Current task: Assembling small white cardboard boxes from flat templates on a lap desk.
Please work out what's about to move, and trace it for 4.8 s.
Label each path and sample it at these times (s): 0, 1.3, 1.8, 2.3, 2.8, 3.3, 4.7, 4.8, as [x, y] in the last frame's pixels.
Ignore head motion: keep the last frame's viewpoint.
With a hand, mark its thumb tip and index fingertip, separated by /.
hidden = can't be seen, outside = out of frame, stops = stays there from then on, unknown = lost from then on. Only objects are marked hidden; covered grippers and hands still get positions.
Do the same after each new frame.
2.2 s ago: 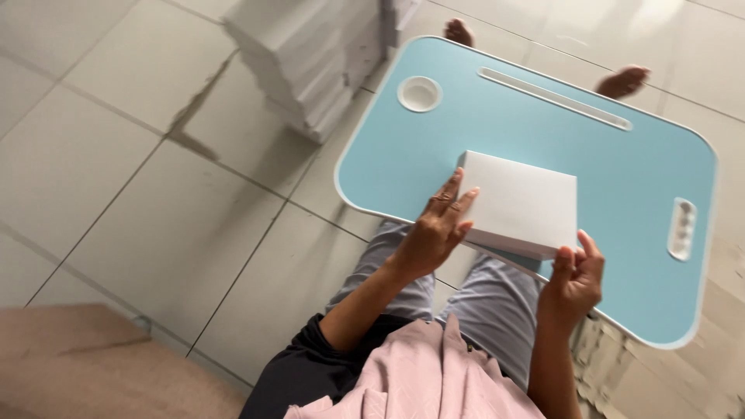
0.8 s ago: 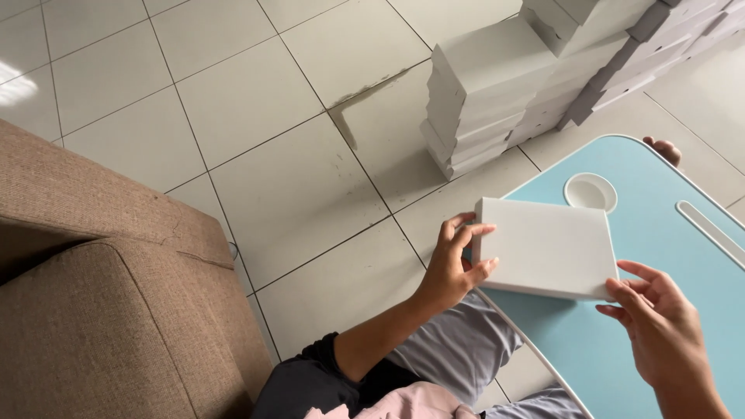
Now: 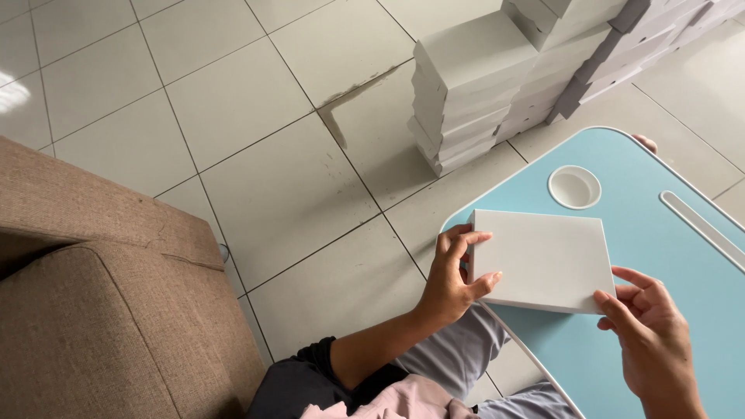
white assembled cardboard box: [540, 261] [555, 229] [550, 226] [528, 211] [530, 215] [487, 206] [517, 13] [517, 13]
left hand: [498, 277]/[490, 238] [506, 214]/[488, 155] [493, 203]/[477, 154] [469, 200]/[441, 152] [468, 207]/[442, 159] [426, 194]/[407, 150] [426, 3]/outside [473, 24]/outside
right hand: [603, 295]/[612, 273] [632, 239]/[640, 219] [638, 257]/[648, 218] [610, 256]/[631, 215] [614, 268]/[620, 229] [549, 247]/[557, 204] [498, 245]/[497, 221] [508, 243]/[507, 217]

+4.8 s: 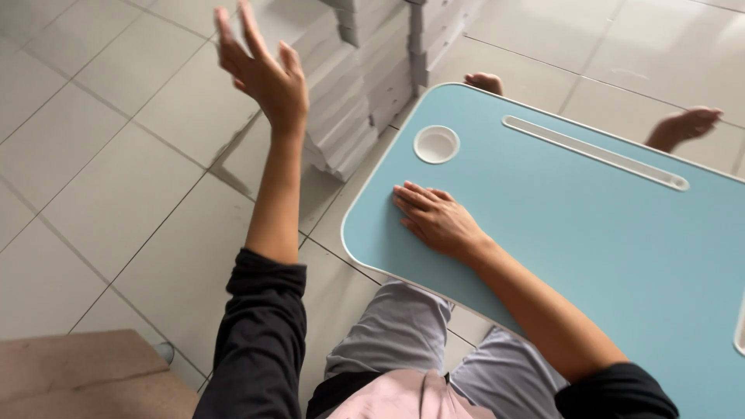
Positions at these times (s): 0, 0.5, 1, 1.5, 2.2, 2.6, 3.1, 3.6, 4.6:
flat cardboard box template: hidden outside outside outside outside outside [634, 266] [600, 270] [608, 257]
left hand: [277, 48]/[239, 6] [485, 187]/[481, 155] [651, 267]/[664, 229] [667, 276]/[677, 239] [669, 276]/[682, 240] [644, 195]/[654, 180] [466, 211]/[481, 193] [449, 301]/[472, 269] [501, 327]/[533, 297]
right hand: [404, 221]/[394, 198] [593, 230]/[606, 205] [685, 383]/[712, 384] [685, 366]/[708, 377] outside outside [640, 289]/[628, 289] [550, 370]/[576, 334] [514, 319]/[533, 291]

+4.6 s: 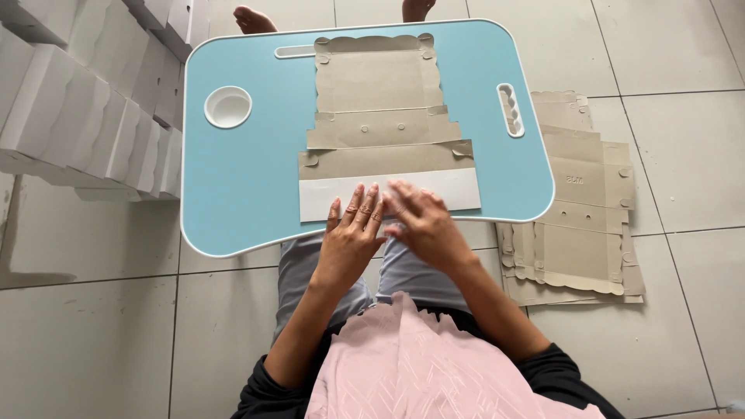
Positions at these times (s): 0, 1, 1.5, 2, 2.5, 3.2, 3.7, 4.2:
flat cardboard box template: [384, 134] [376, 138] [371, 143] [371, 135] [361, 134] [366, 135] [368, 132] [371, 130]
left hand: [380, 241]/[384, 201] [330, 229]/[342, 215] [298, 180]/[285, 162] [401, 184]/[393, 153] [397, 179]/[391, 147] [394, 180]/[386, 156] [396, 180]/[391, 151] [366, 125]/[356, 97]
right hand: [381, 228]/[381, 197] [448, 223]/[449, 190] [475, 153]/[469, 144] [421, 97]/[415, 79] [318, 133]/[304, 118] [312, 140]/[293, 119] [348, 78]/[350, 72] [361, 96]/[362, 97]

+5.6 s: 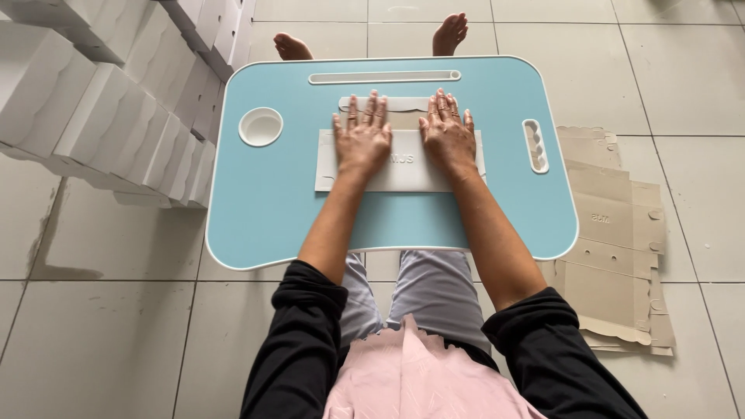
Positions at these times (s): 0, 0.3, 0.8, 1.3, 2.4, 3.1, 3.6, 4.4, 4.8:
flat cardboard box template: [400, 147] [398, 145] [399, 144] [398, 144] [412, 156] [414, 160] [412, 161] [423, 168] [415, 149]
left hand: [386, 124]/[383, 98] [374, 124]/[355, 97] [371, 121]/[354, 97] [353, 125]/[345, 99] [384, 246]/[375, 231] [362, 243]/[341, 200] [342, 245]/[333, 225] [333, 238]/[340, 224] [332, 242]/[303, 221]
right hand: [422, 117]/[433, 99] [414, 117]/[422, 99] [423, 116]/[440, 96] [440, 117]/[436, 107] [440, 242]/[442, 234] [486, 217]/[493, 190] [493, 223]/[508, 189] [452, 272]/[456, 244] [442, 254]/[437, 238]

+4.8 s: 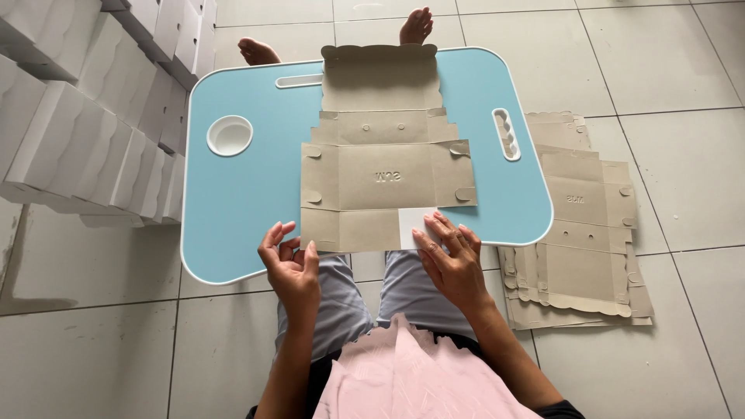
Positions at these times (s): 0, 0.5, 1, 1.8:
left hand: [309, 247]/[277, 228] [404, 265]/[410, 233] [401, 270]/[411, 235] [292, 210]/[279, 187]
right hand: [420, 249]/[413, 234] [439, 253]/[416, 235] [474, 173]/[467, 151] [411, 192]/[413, 166]

